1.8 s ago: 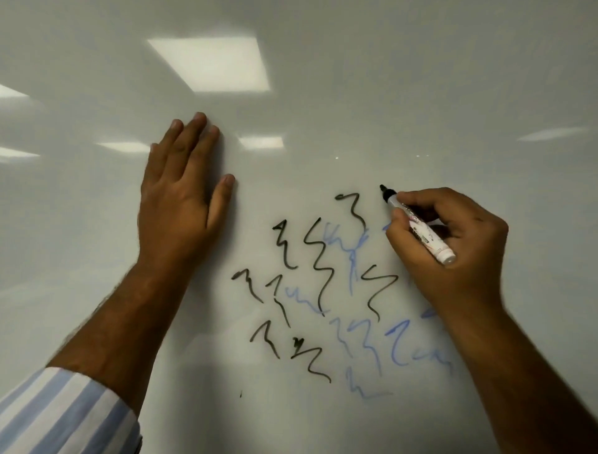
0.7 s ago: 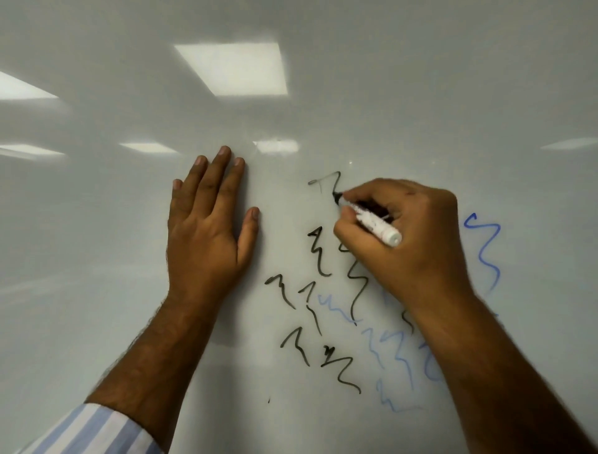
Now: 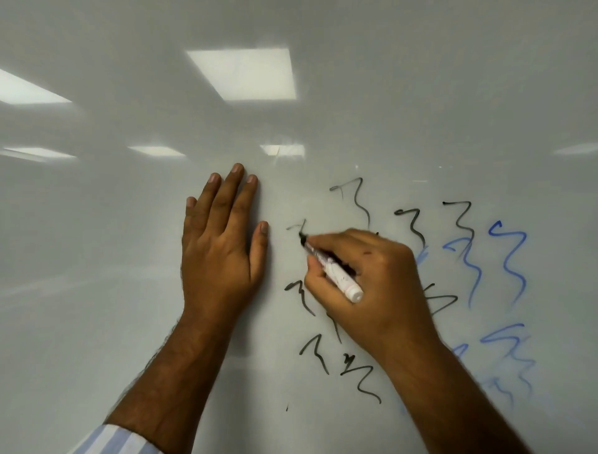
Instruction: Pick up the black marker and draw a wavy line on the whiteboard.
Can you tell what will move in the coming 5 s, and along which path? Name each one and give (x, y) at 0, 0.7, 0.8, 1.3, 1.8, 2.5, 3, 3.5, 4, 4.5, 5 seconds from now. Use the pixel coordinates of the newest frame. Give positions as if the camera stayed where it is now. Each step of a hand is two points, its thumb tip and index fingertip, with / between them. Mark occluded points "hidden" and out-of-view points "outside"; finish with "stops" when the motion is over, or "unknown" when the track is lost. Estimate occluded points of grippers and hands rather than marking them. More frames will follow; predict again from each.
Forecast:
black marker with white barrel: (332, 269) (305, 281) (304, 312) (302, 375) (326, 351) outside outside outside outside outside outside
left hand: (257, 221)/(241, 177) (245, 244)/(229, 200) (241, 249)/(224, 205) (237, 260)/(218, 217) (235, 269)/(215, 226) (232, 290)/(211, 248) (207, 347)/(228, 317) outside outside outside outside
right hand: (318, 261)/(315, 246) (285, 274)/(285, 253) (294, 301)/(292, 284) (286, 360)/(285, 348) (306, 339)/(308, 321) (342, 441)/(342, 413) outside/(336, 441) outside outside outside outside

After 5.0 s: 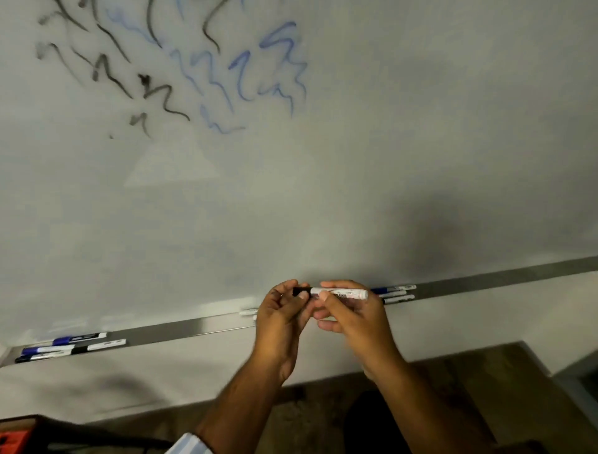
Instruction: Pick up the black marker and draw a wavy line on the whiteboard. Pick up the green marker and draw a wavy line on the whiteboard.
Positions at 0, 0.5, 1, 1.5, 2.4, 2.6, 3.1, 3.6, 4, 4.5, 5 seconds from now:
black marker with white barrel: (331, 293) (407, 379) (422, 412) hidden hidden hidden hidden hidden hidden hidden hidden
green marker with white barrel: (276, 316) (276, 316) (276, 316) (276, 316) (276, 316) (276, 316) (277, 316) (278, 315) (291, 292) (276, 269) (280, 278)
left hand: (305, 299)/(301, 285) (376, 372)/(369, 363) (385, 403)/(382, 400) (369, 399)/(367, 396) (279, 343)/(280, 338) (257, 328)/(256, 323) (255, 321)/(251, 315) (260, 318)/(259, 309) (278, 305)/(277, 302) (270, 258)/(282, 258) (270, 252)/(285, 253)
right hand: (328, 298)/(327, 289) (421, 381)/(420, 381) (429, 410)/(429, 417) (426, 407)/(423, 411) (329, 330)/(326, 327) (301, 317)/(299, 312) (292, 315)/(296, 312) (297, 314)/(297, 309) (291, 282)/(286, 280) (278, 267)/(272, 273) (278, 259)/(270, 267)

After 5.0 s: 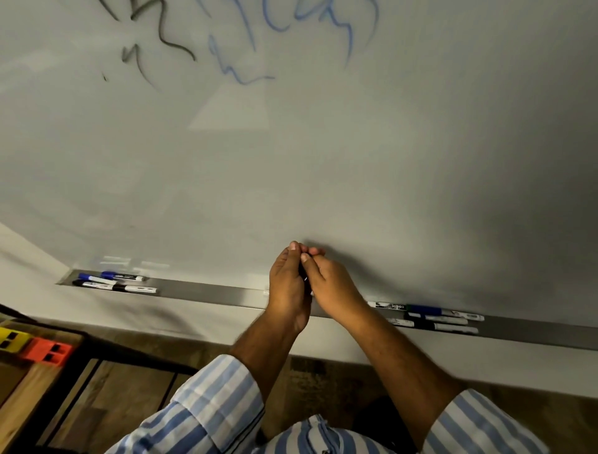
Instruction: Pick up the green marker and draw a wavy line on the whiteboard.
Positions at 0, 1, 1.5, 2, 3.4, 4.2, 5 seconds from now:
green marker with white barrel: (305, 275) (311, 277) (290, 214) (246, 142) (224, 46) (245, 128) (271, 170)
left hand: (295, 246)/(314, 251) (261, 237)/(276, 231) (206, 216)/(204, 218) (83, 108)/(97, 92) outside outside outside
right hand: (305, 256)/(294, 261) (304, 252)/(291, 275) (293, 214)/(283, 206) (233, 119)/(223, 130) (185, 26)/(193, 8) (236, 103)/(240, 81) (262, 147)/(264, 135)

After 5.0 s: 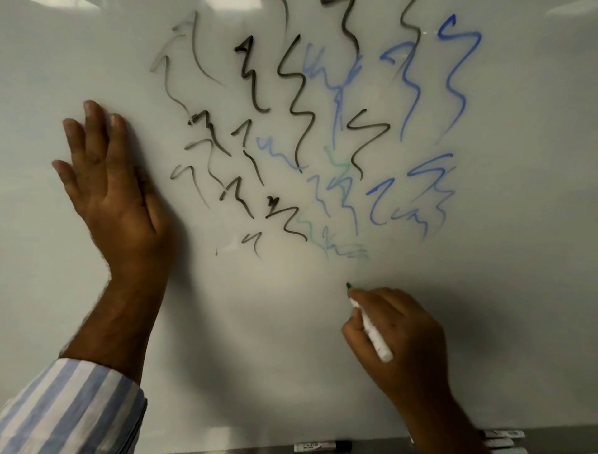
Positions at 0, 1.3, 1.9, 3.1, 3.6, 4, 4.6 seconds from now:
green marker with white barrel: (370, 324) (317, 320) (286, 312) (267, 327) (258, 313) (267, 312) (299, 326)
left hand: (127, 178)/(107, 126) (171, 198)/(122, 157) (179, 222)/(136, 181) (146, 256)/(159, 215) (183, 282)/(175, 270) (214, 310)/(217, 290) (256, 334)/(272, 313)
right hand: (370, 307)/(362, 295) (312, 310)/(311, 287) (282, 295)/(279, 278) (258, 316)/(252, 303) (248, 315)/(243, 304) (263, 315)/(246, 308) (300, 319)/(289, 321)

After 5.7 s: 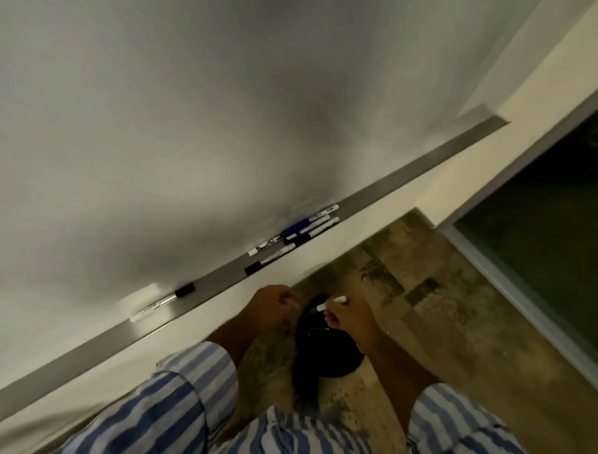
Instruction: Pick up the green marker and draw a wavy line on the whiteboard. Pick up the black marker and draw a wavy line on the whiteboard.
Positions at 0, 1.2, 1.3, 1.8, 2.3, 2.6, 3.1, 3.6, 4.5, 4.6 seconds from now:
black marker with white and silver barrel: (270, 259) (270, 259) (270, 259) (270, 260) (268, 256) (254, 259) (206, 262) (92, 216) hidden hidden
left hand: (293, 306)/(299, 306) (259, 270)/(261, 264) (254, 272)/(252, 264) (248, 273)/(248, 262) (244, 270)/(246, 262) (232, 281)/(231, 273) (184, 282)/(192, 288) outside unknown
right hand: (328, 305)/(325, 309) (302, 256)/(301, 246) (296, 257)/(296, 243) (288, 262)/(288, 240) (285, 252)/(288, 241) (257, 249)/(256, 250) (194, 276)/(193, 266) (26, 239)/(49, 225) unknown

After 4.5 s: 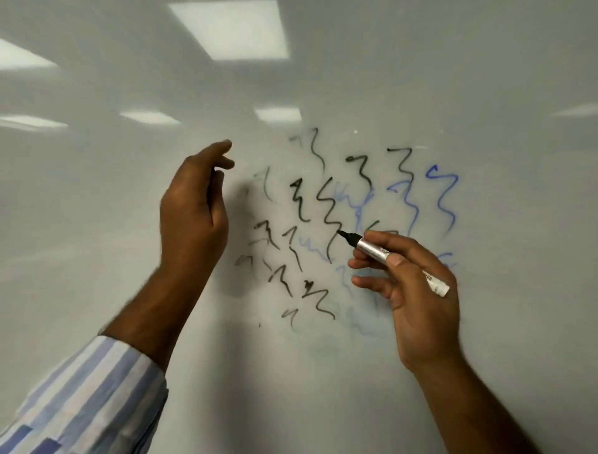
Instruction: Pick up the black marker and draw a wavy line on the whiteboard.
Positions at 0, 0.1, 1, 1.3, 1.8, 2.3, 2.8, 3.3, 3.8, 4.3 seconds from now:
black marker with white and silver barrel: (394, 263) (391, 228) (364, 175) (312, 155) (249, 218) (237, 285) (232, 300) (270, 293) (282, 337) (298, 354)
left hand: (210, 175)/(220, 146) (201, 137)/(209, 109) (204, 140)/(194, 94) (205, 146)/(189, 102) (193, 191)/(170, 148) (189, 206)/(165, 164) (187, 223)/(163, 182) (191, 241)/(165, 202) (206, 264)/(178, 228) (179, 284)/(191, 253)
right hand: (385, 251)/(369, 236) (382, 218)/(366, 203) (340, 163)/(334, 146) (293, 150)/(289, 133) (233, 211)/(231, 193) (226, 269)/(229, 257) (229, 289)/(232, 272) (259, 287)/(263, 265) (270, 330)/(274, 310) (288, 351)/(280, 331)

